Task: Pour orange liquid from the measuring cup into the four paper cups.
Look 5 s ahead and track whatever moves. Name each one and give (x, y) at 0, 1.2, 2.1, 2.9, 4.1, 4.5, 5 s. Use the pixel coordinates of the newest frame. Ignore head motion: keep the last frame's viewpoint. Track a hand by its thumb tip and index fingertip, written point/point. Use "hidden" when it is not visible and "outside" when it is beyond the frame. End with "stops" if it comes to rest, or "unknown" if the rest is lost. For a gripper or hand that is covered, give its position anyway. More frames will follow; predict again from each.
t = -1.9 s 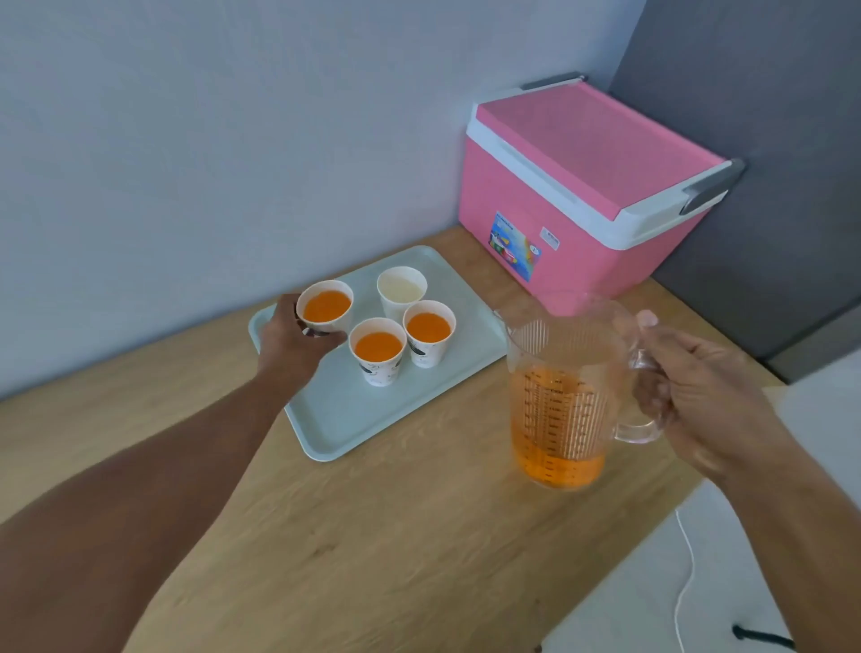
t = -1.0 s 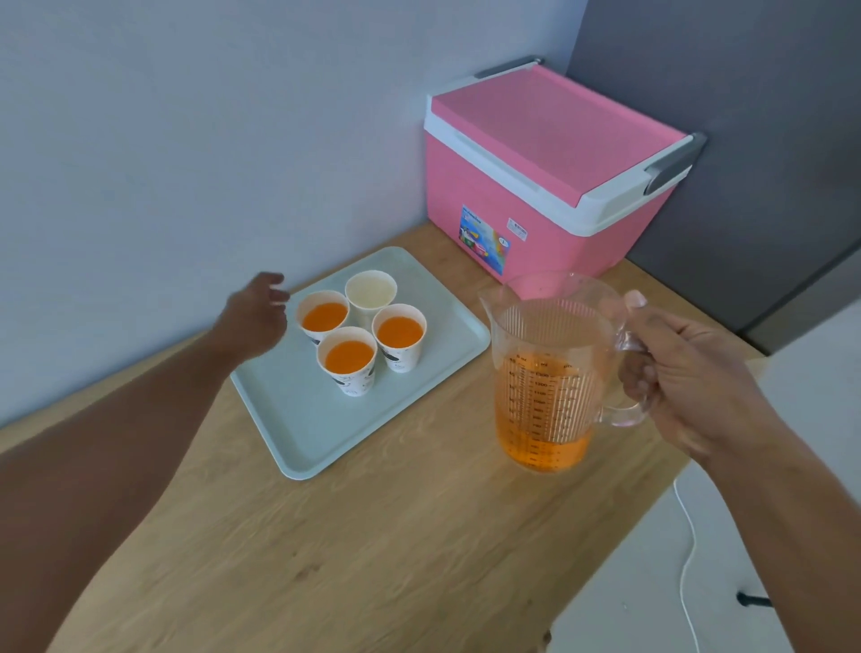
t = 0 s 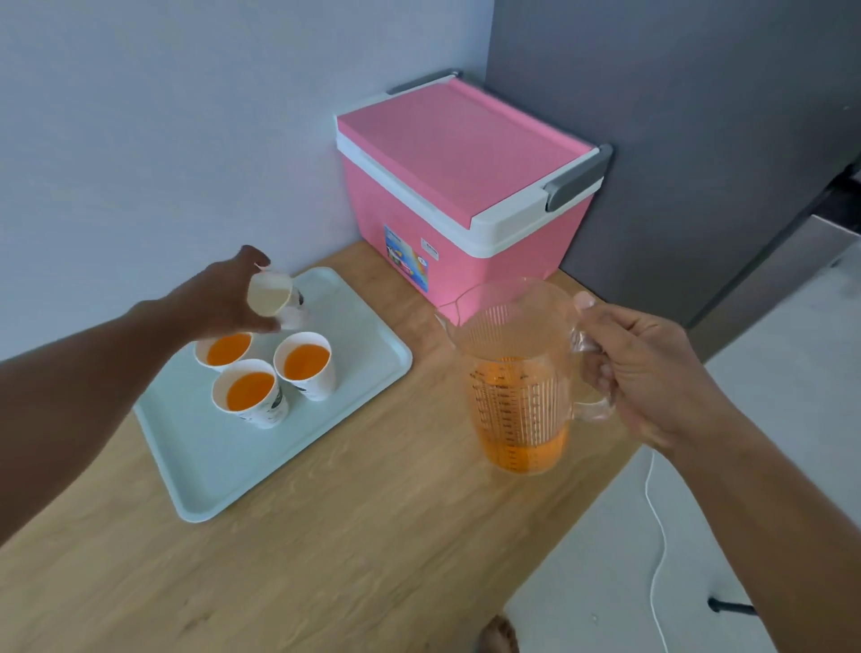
clear measuring jug: (518, 377) (342, 498) (292, 546) (288, 545) (462, 482) (472, 461) (436, 384)
white paper cup: (276, 298) (264, 529) (235, 581) (232, 584) (349, 485) (362, 451) (292, 291)
left hand: (279, 337)/(269, 269) (289, 574)/(221, 506) (255, 630)/(185, 552) (253, 631)/(189, 550) (373, 525)/(339, 444) (388, 487)/(351, 411) (304, 305)/(278, 242)
right hand: (578, 299)/(557, 327) (257, 416)/(295, 446) (171, 497)/(234, 511) (172, 491)/(238, 509) (376, 384)/(425, 426) (441, 348)/(456, 393) (486, 295)/(469, 325)

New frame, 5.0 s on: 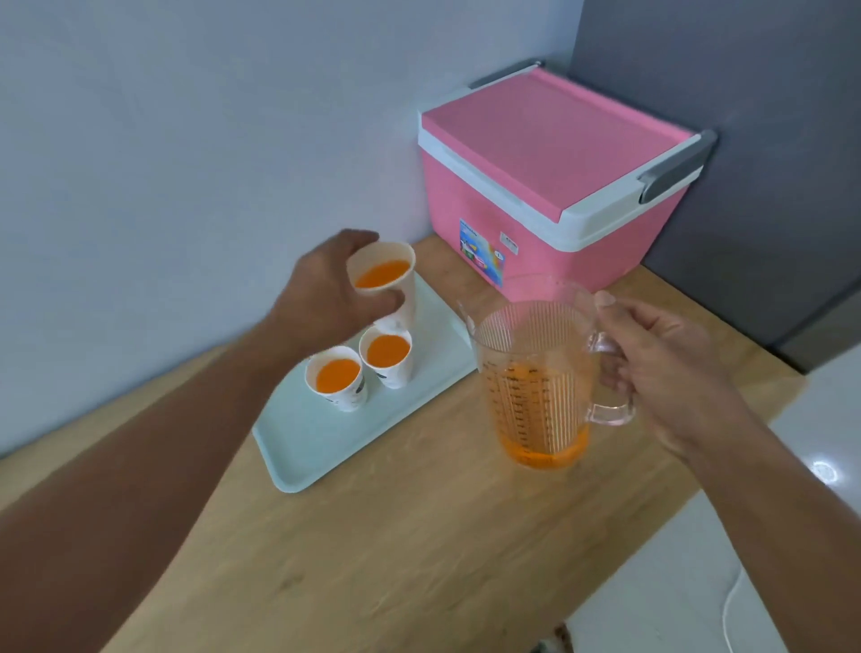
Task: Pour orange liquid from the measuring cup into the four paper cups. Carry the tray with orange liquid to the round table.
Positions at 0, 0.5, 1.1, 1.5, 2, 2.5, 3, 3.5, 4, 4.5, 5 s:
clear measuring jug: (535, 377) (549, 371) (535, 377) (538, 386) (544, 373) (579, 361) (638, 336) (655, 295) (650, 288) (652, 296) (652, 296)
white paper cup: (385, 283) (369, 287) (367, 310) stops
left hand: (399, 296)/(375, 236) (381, 303)/(365, 262) (376, 341)/(383, 285) (368, 345)/(384, 287) (414, 312)/(409, 268) (596, 408)/(555, 329) (660, 372)/(621, 300) (686, 322)/(644, 263) (687, 313)/(637, 262) (486, 453)/(468, 432) (345, 444)/(304, 419)
right hand: (594, 289)/(570, 319) (614, 293)/(592, 328) (594, 300)/(576, 331) (604, 311)/(576, 332) (623, 306)/(595, 331) (685, 305)/(637, 307) (757, 269)/(695, 299) (760, 227)/(719, 245) (754, 217)/(710, 230) (687, 372)/(673, 359) (441, 380)/(443, 345)

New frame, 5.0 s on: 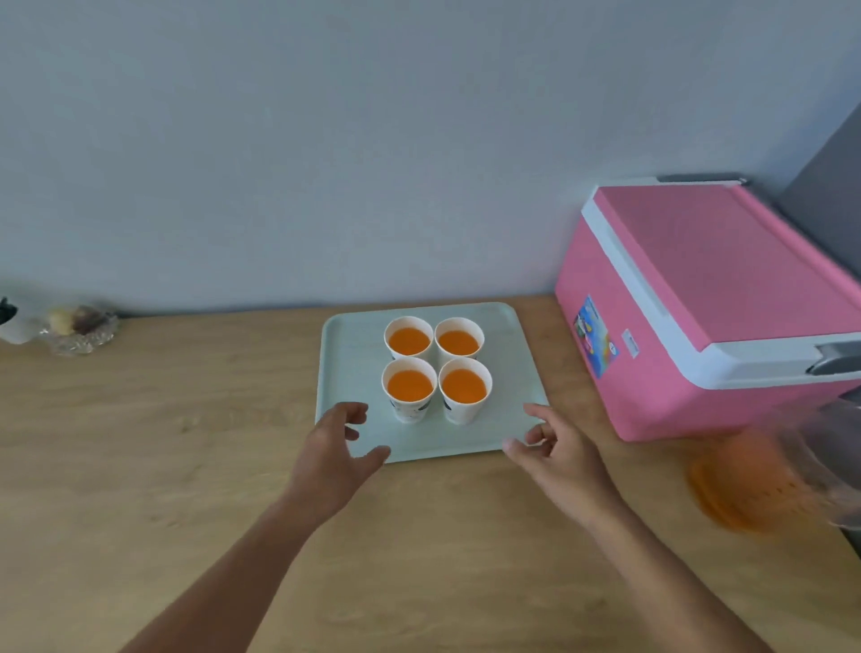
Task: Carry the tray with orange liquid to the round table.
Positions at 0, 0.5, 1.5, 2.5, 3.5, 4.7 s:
pale green tray: (432, 381) (432, 381) (432, 381) (432, 381) (435, 400) (490, 591)
white paper cup: (409, 341) (409, 341) (408, 342) (407, 344) (406, 361) (469, 514)
white paper cup: (459, 342) (459, 342) (459, 342) (459, 342) (459, 355) (547, 540)
white paper cup: (409, 389) (409, 385) (412, 392) (412, 392) (412, 413) (456, 624)
white paper cup: (464, 390) (464, 388) (466, 389) (463, 387) (465, 406) (533, 620)
left hand: (390, 452)/(366, 409) (435, 404)/(397, 362) (389, 316)/(393, 322) (344, 375)/(334, 360) (321, 434)/(334, 413) (323, 586)/(358, 553)
right hand: (504, 442)/(520, 408) (445, 405)/(473, 358) (463, 410)/(474, 340) (537, 385)/(537, 358) (541, 413)/(527, 381) outside/(643, 605)

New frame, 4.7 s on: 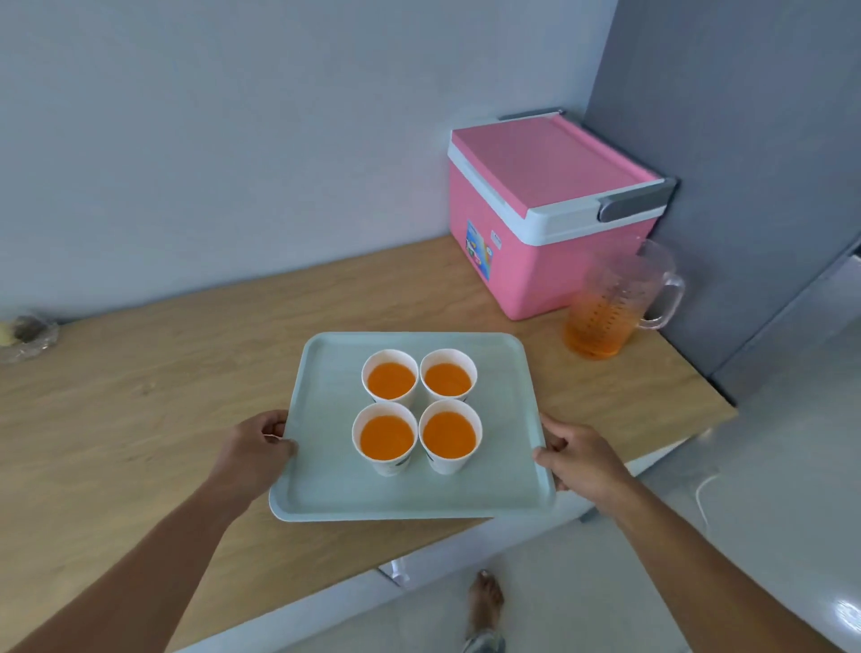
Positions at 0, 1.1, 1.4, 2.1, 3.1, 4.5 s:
pale green tray: (414, 424) outside outside outside outside outside
white paper cup: (390, 378) outside outside outside outside outside
white paper cup: (448, 377) outside outside hidden outside outside
white paper cup: (386, 439) outside outside outside outside outside
white paper cup: (449, 436) outside outside outside outside outside
left hand: (285, 451)/(308, 422) (753, 629)/(794, 618) outside outside outside outside
right hand: (538, 448)/(526, 407) outside outside unknown

